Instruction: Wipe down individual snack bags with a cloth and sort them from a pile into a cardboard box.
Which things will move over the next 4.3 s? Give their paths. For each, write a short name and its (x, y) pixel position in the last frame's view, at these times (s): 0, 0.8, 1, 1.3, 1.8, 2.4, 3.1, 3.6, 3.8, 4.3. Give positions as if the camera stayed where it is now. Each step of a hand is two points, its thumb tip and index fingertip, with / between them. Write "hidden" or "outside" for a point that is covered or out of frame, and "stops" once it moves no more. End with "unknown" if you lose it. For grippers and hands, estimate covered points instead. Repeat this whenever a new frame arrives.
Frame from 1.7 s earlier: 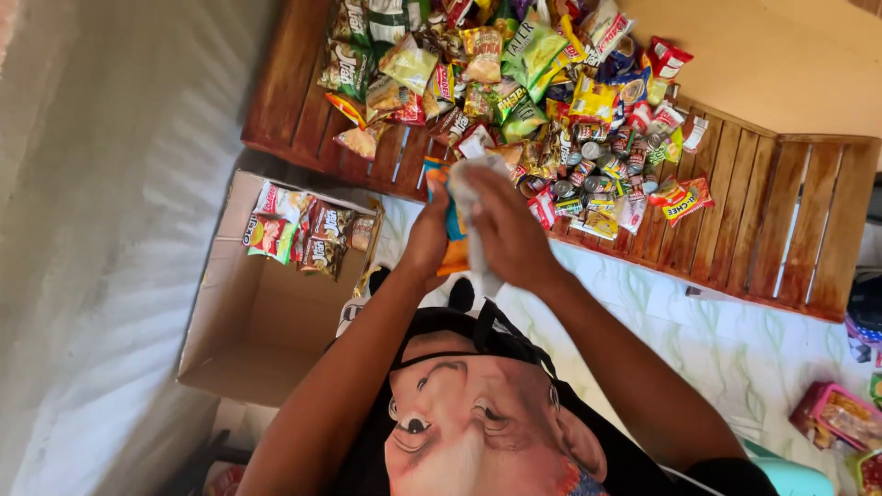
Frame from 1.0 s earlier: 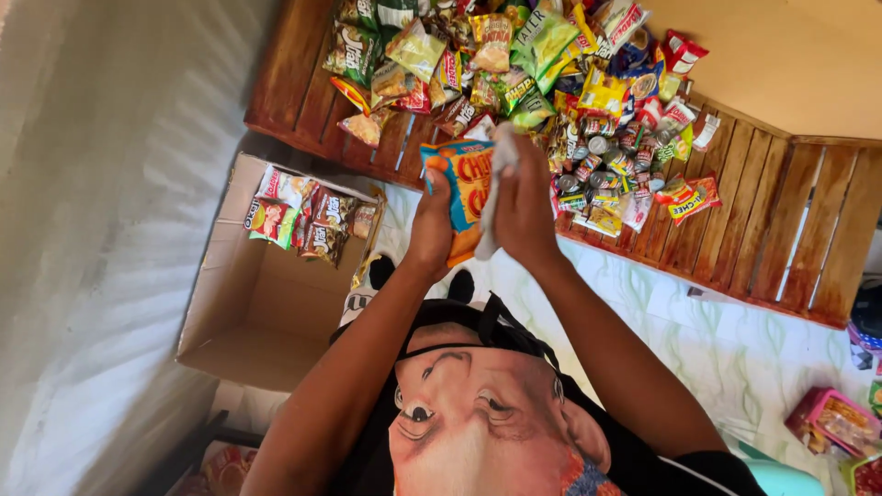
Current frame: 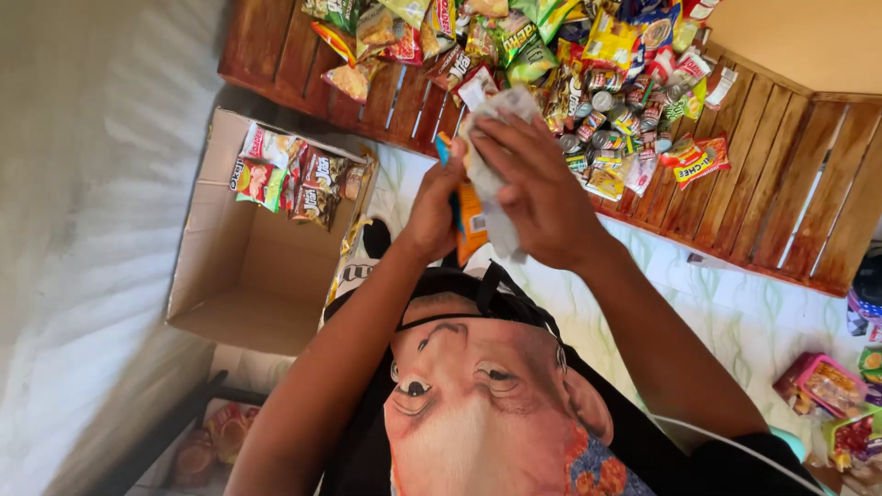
orange and blue Cheez Chips bag: (466, 214) (492, 224) (470, 195) (447, 200) (454, 200) (500, 172) (468, 125) (460, 85) (472, 99) (491, 160)
white wiping cloth: (496, 165) (525, 157) (512, 169) (482, 194) (485, 189) (528, 103) (495, 153) (499, 206) (525, 119) (515, 76)
left hand: (450, 150)/(495, 153) (504, 259)/(508, 210) (472, 165)/(487, 167) (428, 160)/(482, 165) (427, 155)/(474, 155) (463, 126)/(509, 143) (441, 85)/(480, 107) (381, 48)/(448, 54) (420, 54)/(465, 73) (477, 96)/(489, 146)
right hand: (494, 189)/(476, 137) (542, 87)/(539, 137) (521, 141)/(508, 131) (494, 243)/(458, 230) (485, 207)/(479, 163) (536, 58)/(527, 93) (494, 93)/(497, 79) (489, 162)/(496, 154) (519, 115)/(543, 58) (508, 40)/(514, 75)

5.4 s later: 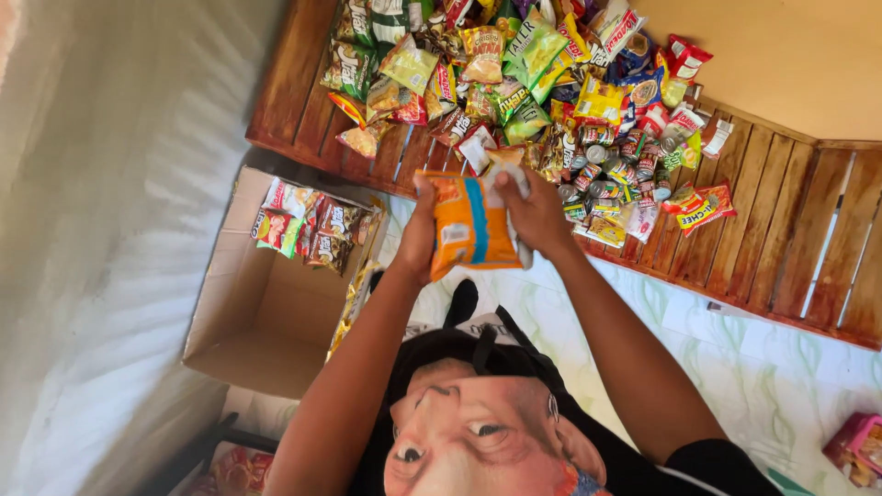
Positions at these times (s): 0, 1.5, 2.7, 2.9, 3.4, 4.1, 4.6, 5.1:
orange and blue Cheez Chips bag: (471, 223) (428, 164) (337, 229) (309, 257) (340, 279) (359, 259) stops
white wiping cloth: (507, 186) (445, 195) stops
left hand: (420, 178)/(477, 184) (404, 185)/(391, 182) (361, 266)/(361, 261) (326, 277)/(332, 277) (347, 294)/(332, 295) (376, 271)/(371, 274) (366, 275)/(352, 277) (358, 264)/(343, 255)
right hand: (499, 177)/(507, 175) (457, 163)/(455, 171) (331, 225)/(341, 226) (326, 232)/(333, 226) (352, 271)/(356, 269) (379, 253)/(381, 247) (386, 260)/(390, 258) (371, 232)/(361, 221)

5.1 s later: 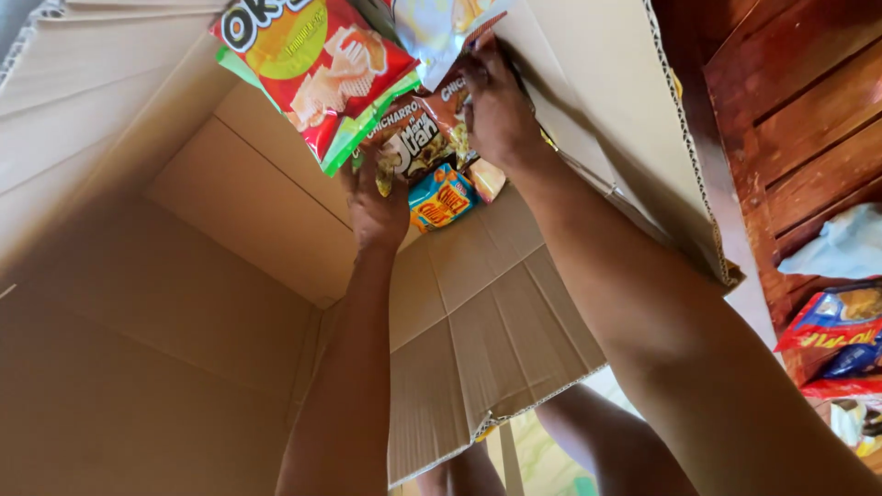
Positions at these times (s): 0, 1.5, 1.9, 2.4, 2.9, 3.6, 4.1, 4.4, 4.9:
white wiping cloth: (838, 245) (838, 245) (838, 245) (838, 245) (838, 245) (838, 245) (838, 245) (838, 245) (813, 140)
left hand: (398, 179)/(367, 140) (502, 367)/(493, 331) outside outside outside outside (767, 214)/(719, 210) outside outside
right hand: (469, 114)/(457, 67) (816, 409)/(822, 393) (864, 348)/(866, 332) (815, 388)/(808, 370) outside outside outside outside (828, 147)/(819, 161)

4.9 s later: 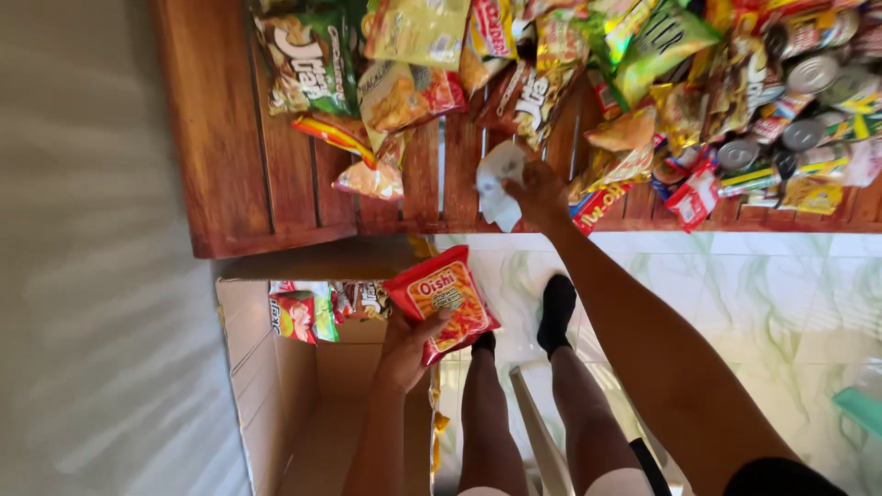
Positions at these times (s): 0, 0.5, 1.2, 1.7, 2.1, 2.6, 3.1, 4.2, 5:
white wiping cloth: (500, 183) (622, 298) outside outside outside outside outside outside outside
red Oishi prawn crackers bag: (442, 303) (520, 316) outside outside outside outside (720, 396) outside outside
left hand: (446, 313)/(431, 278) (518, 323)/(508, 292) outside outside/(798, 489) outside outside (645, 406)/(702, 396) outside/(771, 469) outside
right hand: (503, 184)/(525, 178) (650, 342)/(658, 311) outside outside outside outside outside outside outside

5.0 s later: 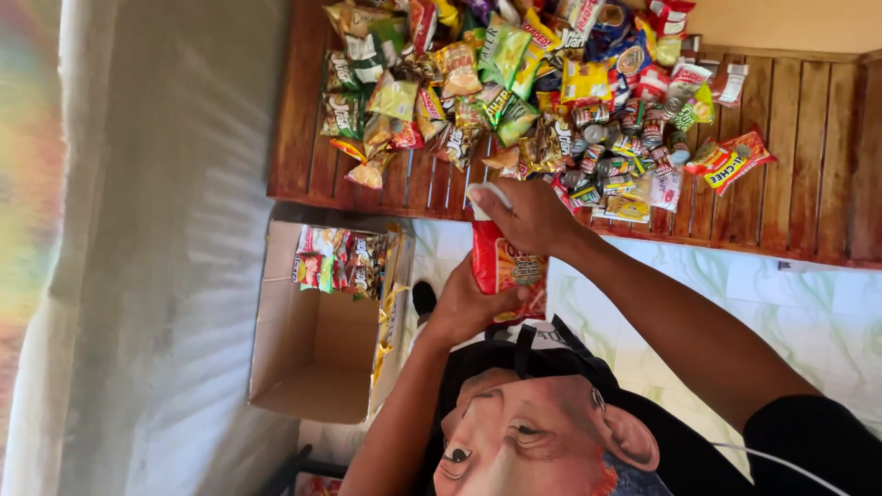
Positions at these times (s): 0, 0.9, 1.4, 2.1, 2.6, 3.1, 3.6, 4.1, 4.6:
white wiping cloth: (484, 198) (430, 222) (429, 221) (417, 231) (417, 218) (403, 193) (458, 272) (406, 202) (415, 208)
red Oishi prawn crackers bag: (509, 270) (447, 288) (430, 283) (407, 198) (414, 176) (439, 159) (435, 206) (396, 191) (397, 223)
left hand: (526, 295)/(513, 250) (446, 314)/(450, 275) (431, 308)/(437, 263) (373, 193)/(408, 197) (385, 191)/(412, 185) (408, 208)/(426, 191) (388, 191)/(401, 172) (372, 192)/(408, 184) (344, 195)/(401, 188)
right hand: (473, 203)/(497, 208) (424, 207)/(426, 221) (427, 221)/(437, 219) (401, 275)/(380, 249) (405, 266)/(379, 242) (383, 233)/(371, 199) (473, 191)/(472, 181) (381, 250)/(382, 207) (396, 216)/(408, 198)

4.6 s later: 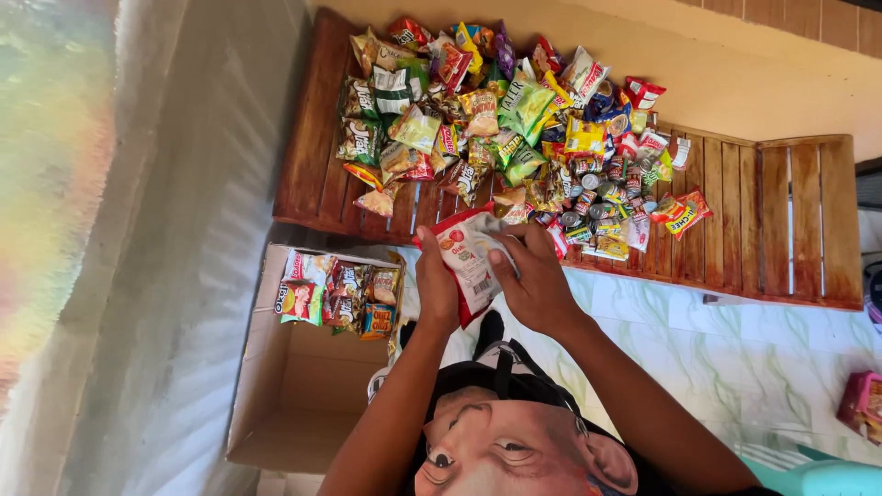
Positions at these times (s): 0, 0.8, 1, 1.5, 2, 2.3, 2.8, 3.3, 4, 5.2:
white wiping cloth: (507, 248) (512, 274) (520, 285) (539, 307) (480, 265) (530, 268) (474, 245) (506, 228) (504, 262) (574, 269)
red Oishi prawn crackers bag: (469, 262) (481, 260) (481, 268) (461, 243) (482, 239) (493, 287) (469, 301) (501, 303) (472, 260) (524, 239)
left hand: (419, 232)/(469, 228) (475, 237)/(496, 247) (469, 237)/(489, 230) (415, 215)/(452, 205) (434, 239)/(475, 233) (459, 249)/(501, 257) (433, 248)/(465, 242) (477, 260)/(505, 281) (416, 241)/(466, 227) (468, 234)/(513, 218)
right hand: (493, 256)/(494, 238) (519, 228)/(522, 251) (511, 243)/(507, 255) (519, 291)/(529, 288) (458, 293)/(451, 241) (514, 213)/(509, 188) (465, 293)/(449, 257) (505, 211)/(510, 225) (490, 256)/(498, 257) (568, 297)/(559, 290)

